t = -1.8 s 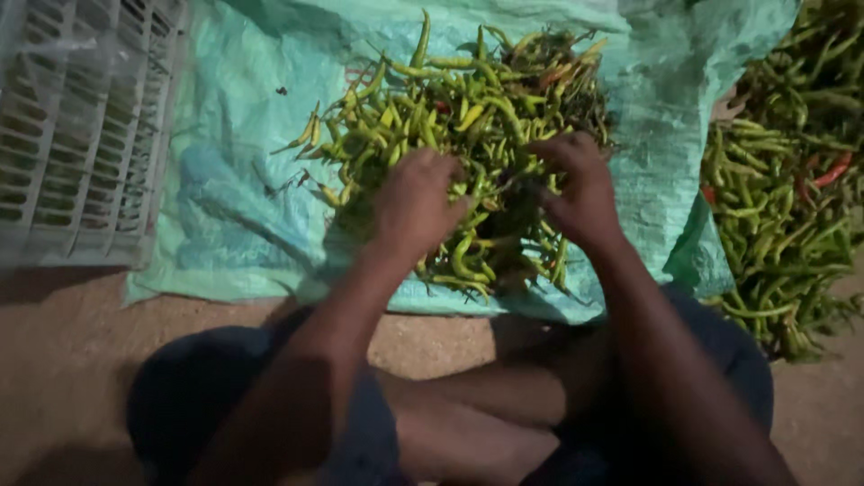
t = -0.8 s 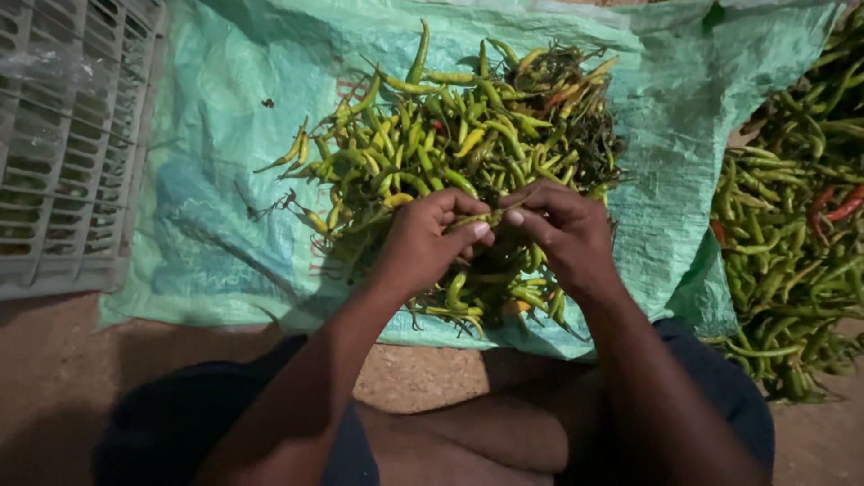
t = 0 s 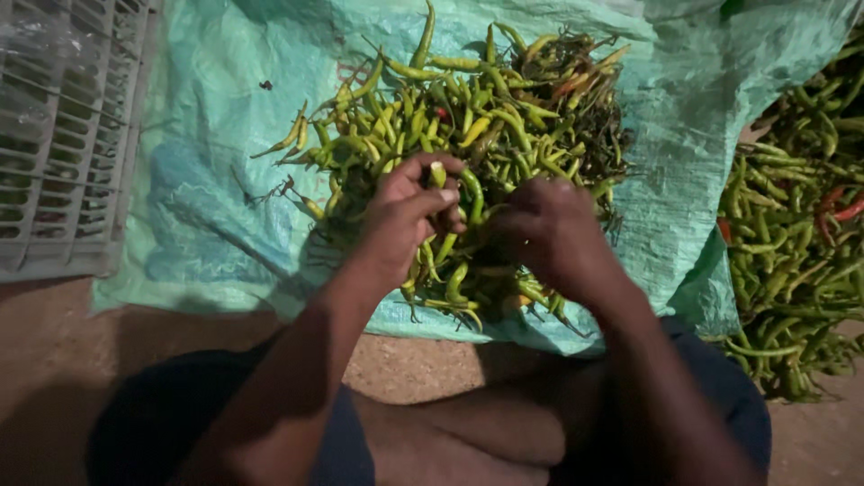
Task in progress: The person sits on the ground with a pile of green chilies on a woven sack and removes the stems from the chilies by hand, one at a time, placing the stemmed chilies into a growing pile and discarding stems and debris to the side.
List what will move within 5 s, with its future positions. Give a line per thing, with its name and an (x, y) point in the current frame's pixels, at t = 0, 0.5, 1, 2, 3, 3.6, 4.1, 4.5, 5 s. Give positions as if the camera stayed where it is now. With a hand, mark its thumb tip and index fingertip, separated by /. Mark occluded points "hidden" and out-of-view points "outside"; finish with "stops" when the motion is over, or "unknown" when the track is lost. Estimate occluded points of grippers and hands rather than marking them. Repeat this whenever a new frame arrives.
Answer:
bunch of green chilies: (437, 182) (482, 228) (465, 206) (469, 226) (401, 181) (419, 193) (473, 233) stops
left hand: (448, 194)/(456, 171) (501, 234)/(495, 210) (479, 210)/(483, 209) (494, 239)/(490, 217) (430, 165)/(422, 190) (439, 160)/(450, 181) (498, 239)/(486, 235) (498, 253)/(483, 243) (498, 250)/(496, 242)
right hand: (523, 242)/(503, 225) (516, 212)/(523, 195) (557, 195)/(552, 200) (519, 221)/(513, 212) (531, 194)/(540, 184) (495, 226)/(495, 209) (512, 214)/(509, 206) (517, 223)/(516, 224) (524, 224)/(527, 230)

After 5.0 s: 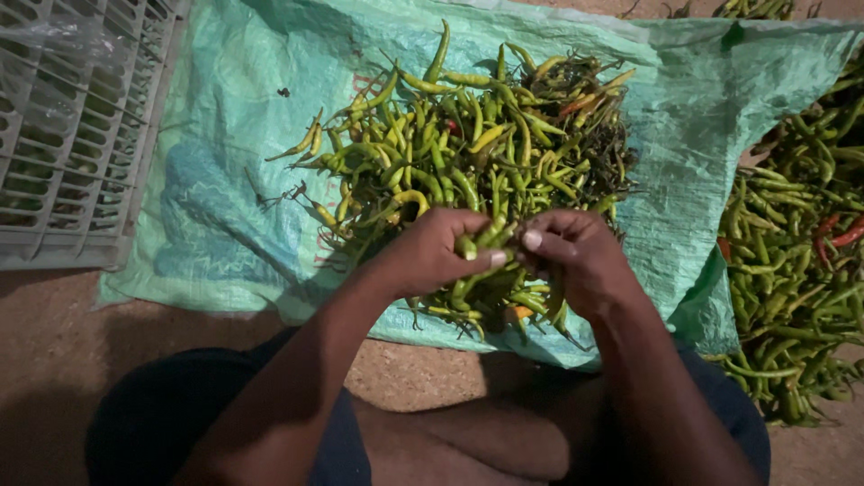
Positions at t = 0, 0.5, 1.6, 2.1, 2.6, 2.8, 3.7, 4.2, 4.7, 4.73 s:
bunch of green chilies: (479, 248) (475, 239) (467, 228) (470, 231) (414, 180) (426, 191) (461, 216) (479, 237) (438, 204) (439, 202)
left hand: (501, 262)/(499, 254) (500, 252)/(489, 248) (493, 255)/(482, 226) (488, 254)/(478, 229) (442, 190)/(437, 184) (460, 200)/(453, 193) (495, 247)/(479, 217) (495, 268)/(487, 244) (459, 214)/(462, 206) (455, 211)/(461, 204)
right hand: (527, 237)/(529, 243) (547, 206)/(559, 212) (526, 233)/(530, 222) (560, 205)/(567, 224) (494, 263)/(478, 213) (495, 247)/(489, 217) (519, 231)/(512, 227) (537, 243)/(541, 241) (506, 239)/(511, 230) (500, 246)/(503, 230)

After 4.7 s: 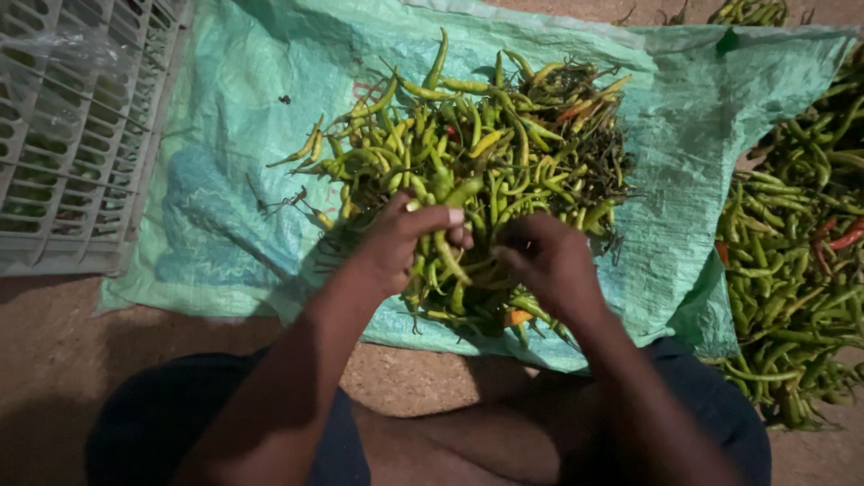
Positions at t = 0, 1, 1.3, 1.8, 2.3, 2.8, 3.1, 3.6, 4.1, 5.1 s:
bunch of green chilies: (439, 207) (468, 234) (462, 228) (440, 204) (435, 202) (468, 237) (462, 221) (439, 208) (412, 202) (451, 225)
long green chili: hidden hidden hidden hidden (570, 205) (518, 228) (496, 196) hidden hidden hidden
left hand: (454, 215)/(460, 209) (491, 251)/(491, 243) (482, 229)/(480, 224) (468, 213)/(461, 201) (466, 207)/(459, 196) (502, 260)/(487, 222) (486, 237)/(485, 205) (474, 216)/(467, 190) (431, 175)/(427, 170) (477, 237)/(481, 220)
right hand: (499, 250)/(503, 235) (514, 237)/(520, 238) (512, 221)/(530, 197) (505, 230)/(507, 207) (628, 177)/(633, 185) (562, 201)/(572, 203) (607, 191)/(620, 177) (500, 246)/(497, 241) (515, 227)/(528, 219) (521, 230)/(508, 214)

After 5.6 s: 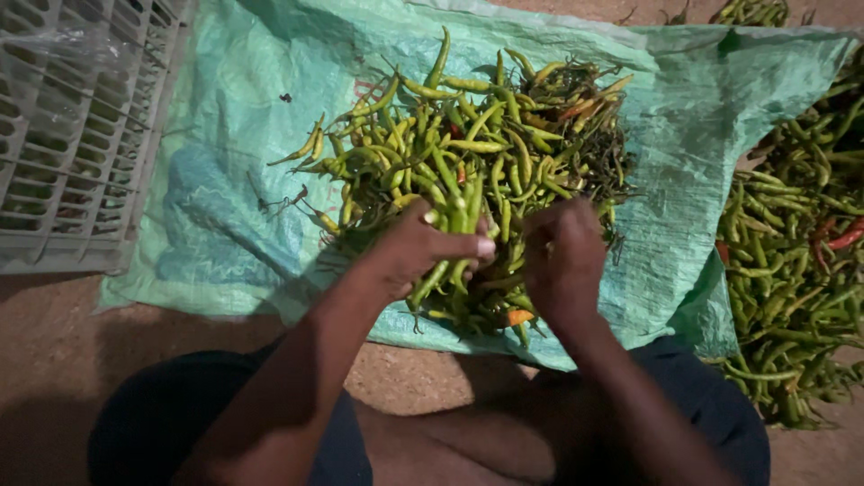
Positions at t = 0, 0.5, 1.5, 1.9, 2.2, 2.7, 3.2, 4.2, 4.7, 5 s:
bunch of green chilies: (454, 228) (415, 184) (426, 205) (415, 209) (422, 214) (440, 225) (439, 214) (439, 221) (429, 210) (454, 234)
small yellowish chili: hidden hidden hidden hidden (461, 222) (475, 234) (690, 118) hidden hidden hidden
left hand: (484, 244)/(481, 223) (425, 199)/(403, 172) (433, 233)/(421, 208) (429, 222)/(431, 208) (442, 223)/(440, 205) (461, 248)/(462, 219) (463, 232)/(460, 208) (464, 243)/(464, 206) (458, 223)/(464, 200) (479, 250)/(475, 220)
right hand: (524, 222)/(539, 225) (471, 281)/(468, 240) (466, 272)/(455, 222) (468, 274)/(453, 224) (484, 246)/(479, 216) (488, 250)/(485, 235) (652, 176)/(636, 177) (596, 188)/(605, 168) (522, 229)/(501, 237) (518, 236)/(516, 227)

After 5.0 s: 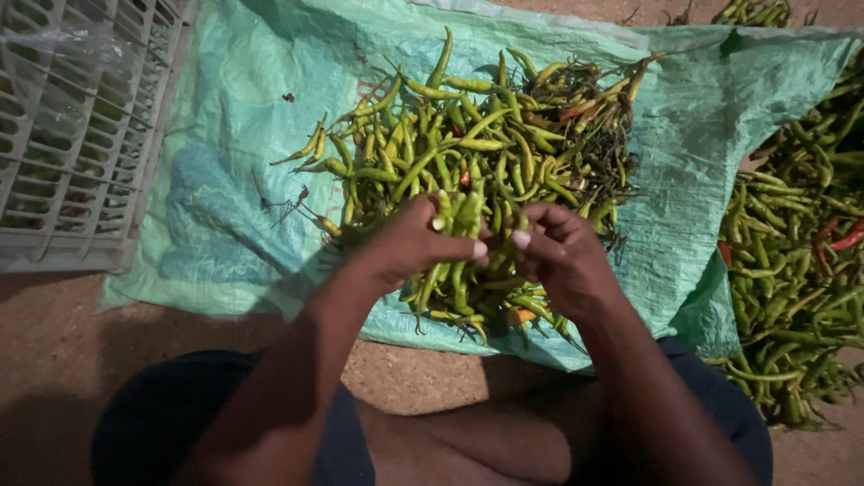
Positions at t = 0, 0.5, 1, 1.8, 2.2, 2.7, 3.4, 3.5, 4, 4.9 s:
bunch of green chilies: (455, 234) (461, 263) (422, 207) (435, 228) (440, 216) (442, 212) (417, 208) (419, 208) (428, 218) (428, 235)
curved green chili: hidden hidden hidden hidden hidden hidden hidden hidden (458, 287) (459, 269)
left hand: (481, 249)/(477, 219) (478, 288)/(479, 246) (445, 187)/(456, 182) (469, 222)/(459, 198) (472, 220)/(467, 192) (479, 224)/(470, 194) (438, 188)/(443, 155) (437, 188)/(445, 167) (439, 190)/(465, 181) (449, 214)/(459, 206)
right hand: (519, 236)/(518, 226) (522, 244)/(524, 249) (516, 233)/(521, 224) (502, 260)/(509, 244) (496, 263)/(493, 266) (492, 258)/(496, 267) (488, 273)/(488, 241) (489, 270)/(490, 237) (494, 274)/(486, 242) (489, 274)/(493, 257)

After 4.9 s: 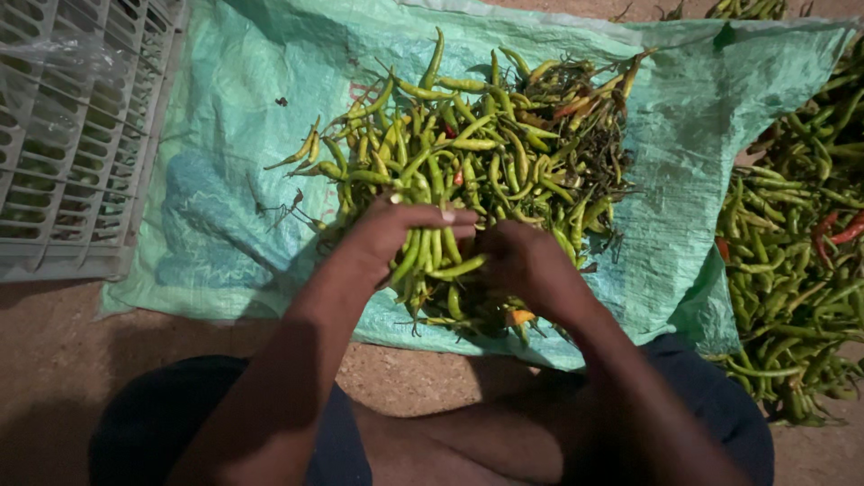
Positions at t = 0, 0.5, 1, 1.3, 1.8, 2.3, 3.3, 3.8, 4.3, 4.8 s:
bunch of green chilies: (425, 236) (442, 258) (444, 243) (433, 213) (435, 213) (428, 208) (417, 206) (423, 215) stops
curved green chili: (458, 270) (476, 265) (477, 228) hidden hidden hidden hidden hidden hidden hidden
light green chili: hidden hidden hidden (471, 233) (476, 224) (471, 213) hidden hidden hidden hidden
curled yellow chili: hidden hidden hidden hidden hidden hidden hidden (503, 223) (530, 184) (627, 141)
left hand: (446, 214)/(456, 206) (466, 259)/(478, 250) (467, 239)/(468, 226) (458, 215)/(460, 199) (466, 220)/(460, 201) (460, 213)/(457, 191) (435, 190)/(436, 153) (442, 204)/(455, 180) stops
right hand: (488, 274)/(491, 257) (505, 245)/(497, 241) (532, 207)/(544, 220) (490, 253)/(488, 264) (498, 244)/(518, 270) (512, 230)/(509, 213) (486, 284)/(480, 216) (518, 234)/(516, 216) (554, 209)/(565, 193) (639, 183)/(645, 177)

